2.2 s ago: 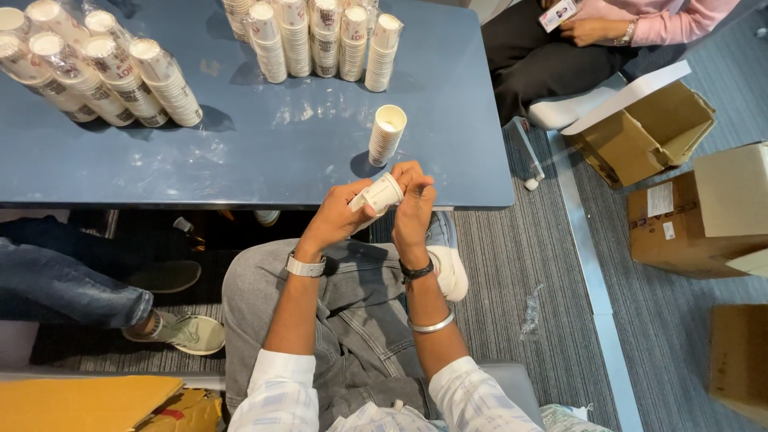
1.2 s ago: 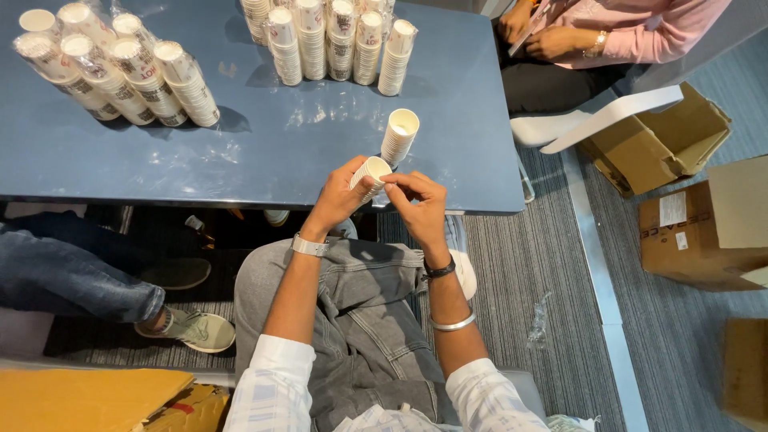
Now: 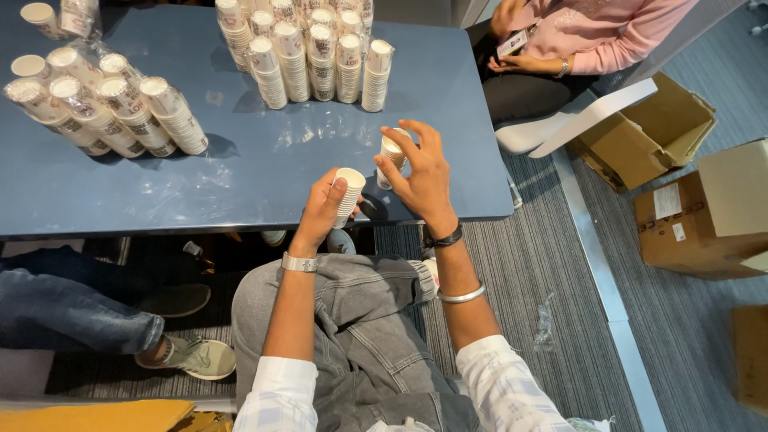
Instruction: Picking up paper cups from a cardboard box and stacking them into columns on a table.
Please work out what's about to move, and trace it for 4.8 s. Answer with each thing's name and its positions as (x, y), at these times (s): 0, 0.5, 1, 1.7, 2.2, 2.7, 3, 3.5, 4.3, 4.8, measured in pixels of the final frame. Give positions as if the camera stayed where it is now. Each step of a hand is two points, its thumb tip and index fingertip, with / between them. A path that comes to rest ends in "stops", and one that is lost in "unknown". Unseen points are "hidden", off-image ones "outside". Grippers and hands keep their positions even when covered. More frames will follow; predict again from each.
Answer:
short stack of paper cups: (347, 194) (347, 195) (347, 196) (347, 197) (347, 196) (346, 196) (342, 192) (290, 149) (303, 155) (303, 155)
tall stack of paper cups: (389, 163) (389, 163) (389, 163) (389, 163) (389, 163) (389, 163) (389, 163) (389, 163) (398, 150) (414, 179)
white paper cup: hidden hidden (351, 182) (398, 139) (397, 139) hidden hidden hidden hidden hidden
white paper cup: hidden hidden hidden hidden (348, 184) (406, 123) (397, 135) (393, 132) hidden hidden
left hand: (340, 179)/(359, 182) (339, 180)/(360, 182) (343, 182)/(361, 184) (340, 182)/(359, 185) (339, 182)/(360, 186) (334, 181)/(359, 182) (330, 180)/(352, 174) (313, 143)/(287, 132) (376, 145)/(383, 125) (387, 165)/(403, 151)
right hand: (375, 158)/(384, 131) (373, 165)/(383, 129) (361, 192)/(361, 186) (409, 151)/(404, 145) (361, 193)/(358, 185) (416, 130)/(415, 125) (407, 147)/(403, 143) (404, 137)/(411, 127) (418, 140)/(398, 136) (418, 183)/(406, 162)

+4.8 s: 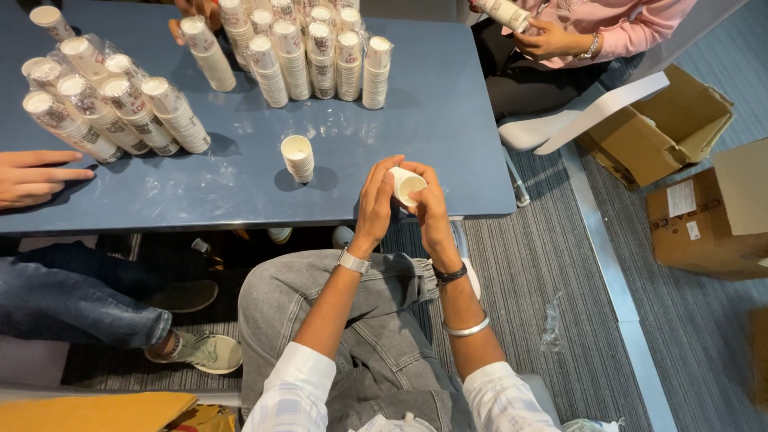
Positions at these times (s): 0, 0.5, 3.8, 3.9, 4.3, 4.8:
tall stack of paper cups: (407, 187) (419, 201) (403, 285) (409, 273) (403, 274) (419, 258)
clear plastic sleeve: hidden hidden hidden hidden (443, 152) (403, 168)
left hand: (384, 171)/(400, 157) (414, 197)/(405, 162) (383, 257)/(393, 231) (389, 245)/(397, 220) (385, 248)/(393, 222) (402, 236)/(405, 212)
right hand: (414, 189)/(404, 167) (420, 207)/(408, 170) unknown

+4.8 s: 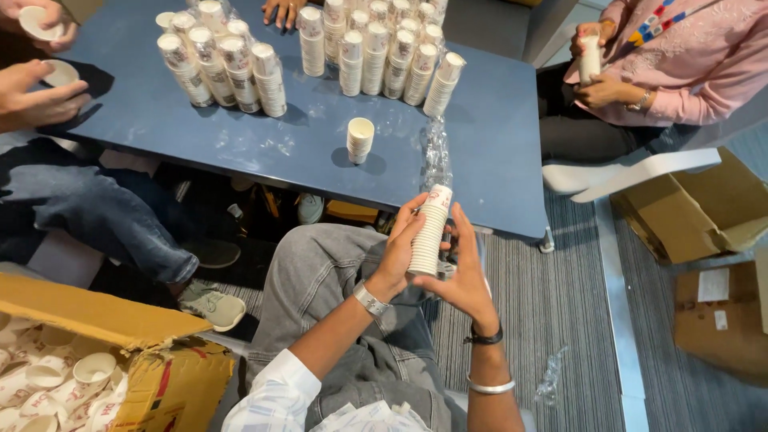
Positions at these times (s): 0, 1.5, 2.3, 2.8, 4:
tall stack of paper cups: (430, 232) (459, 235) (464, 246) (463, 238) (453, 216)
clear plastic sleeve: (437, 154) (445, 156) (437, 171) (449, 178) (446, 198)
left hand: (420, 216)/(429, 196) (437, 190)/(437, 186) (444, 217)/(445, 214) (446, 219)/(448, 214) (459, 249)/(460, 241)
right hand: (418, 271)/(459, 207) (468, 254)/(464, 214) (476, 269)/(463, 222) (472, 257)/(471, 227) (461, 238)/(476, 232)

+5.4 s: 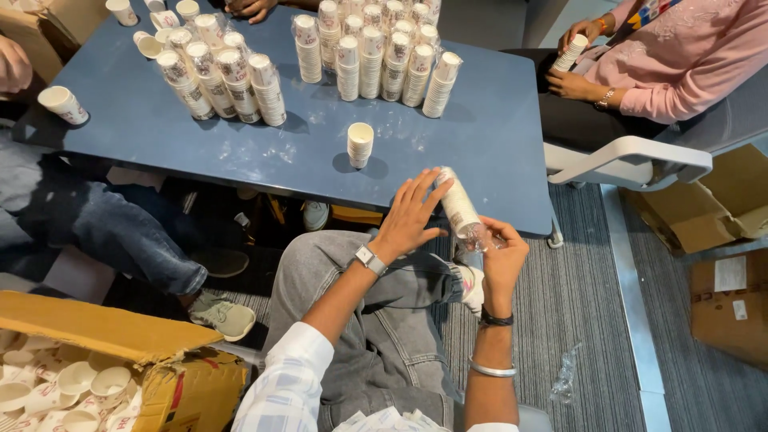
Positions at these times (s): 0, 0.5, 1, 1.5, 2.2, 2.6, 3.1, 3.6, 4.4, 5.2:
tall stack of paper cups: (457, 204) (459, 184) (451, 175) (452, 179) (455, 172) (448, 169) (447, 145) (421, 98) (422, 85) (422, 85)
clear plastic sleeve: (461, 210) (468, 176) (458, 164) (458, 173) (455, 172) (448, 169) (447, 145) (421, 98) (422, 85) (422, 85)
left hand: (447, 239)/(450, 183) (465, 207)/(451, 180) (459, 198)/(442, 174) (463, 197)/(452, 150) (453, 187)/(451, 152) (433, 154)/(436, 156) (428, 171)/(419, 165) (420, 190)/(423, 199) stops
right hand: (480, 227)/(483, 219) (509, 176)/(515, 162) (460, 173)/(471, 158) (465, 166)/(464, 164) (456, 160)/(457, 163) (469, 201)/(496, 155) (426, 158)/(447, 152) (409, 116)/(430, 107) (416, 135)/(426, 135) unknown

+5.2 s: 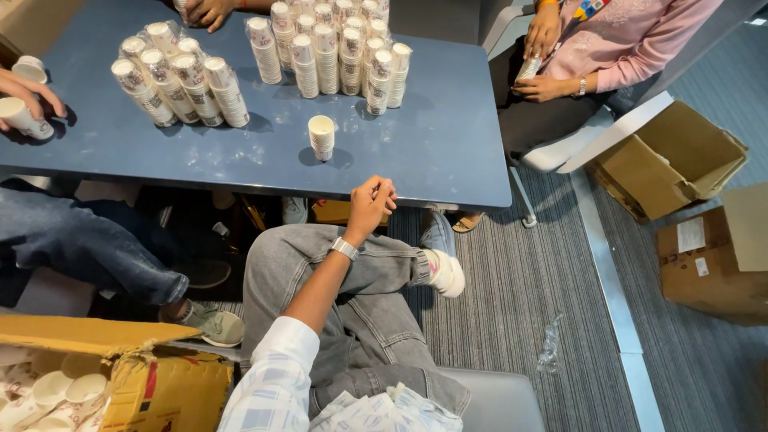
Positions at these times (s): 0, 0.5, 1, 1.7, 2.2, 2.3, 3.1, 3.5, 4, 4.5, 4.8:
short stack of paper cups: (322, 138) (322, 138) (322, 138) (327, 123) (329, 108) (330, 107) (377, 140) stops
clear plastic sleeve: hidden hidden hidden (354, 138) (339, 127) (326, 119) stops
white paper cup: hidden hidden hidden hidden hidden hidden hidden hidden (412, 124) (407, 154) (408, 156)
left hand: (389, 181)/(393, 192) (387, 173)/(391, 185) (387, 177)/(391, 188) (339, 136)/(305, 113) (344, 107)/(321, 89) (340, 109)/(320, 92) (387, 131)/(390, 126) (391, 136)/(390, 138) stops

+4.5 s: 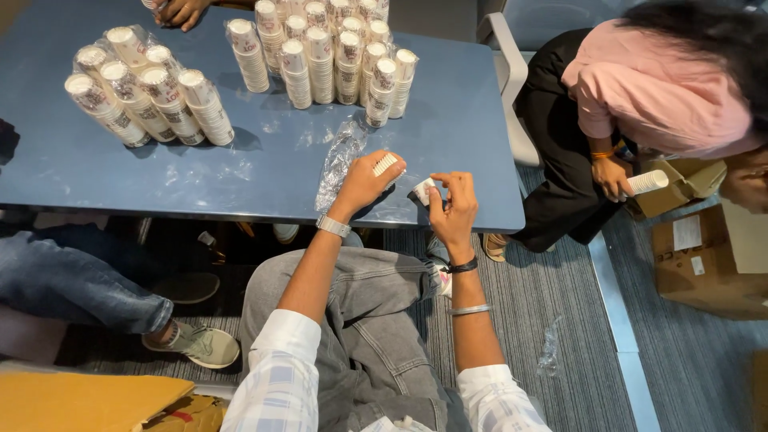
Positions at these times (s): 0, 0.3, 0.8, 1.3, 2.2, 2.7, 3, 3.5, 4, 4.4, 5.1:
short stack of paper cups: (384, 166) (383, 165) (382, 165) (386, 168) (384, 167) (385, 168) (389, 171) (389, 174) stops
white paper cup: hidden hidden hidden hidden hidden hidden hidden (398, 173) (427, 175) stops
left hand: (404, 164)/(400, 164) (403, 163)/(398, 163) (403, 164)/(398, 162) (405, 169)/(401, 163) (404, 170)/(401, 166) (405, 169)/(402, 165) (401, 170)/(405, 168) (402, 169)/(402, 169) (402, 170)/(404, 169) (394, 158)/(403, 173) (392, 154)/(397, 176)
right hand: (433, 188)/(434, 176) (421, 191)/(424, 184) (415, 186)/(431, 176) (408, 181)/(409, 171) (439, 180)/(436, 176) (428, 184)/(431, 169) (407, 181)/(408, 177) (406, 180)/(409, 179) (441, 180)/(440, 173) (406, 191)/(422, 158) (410, 184)/(408, 176)

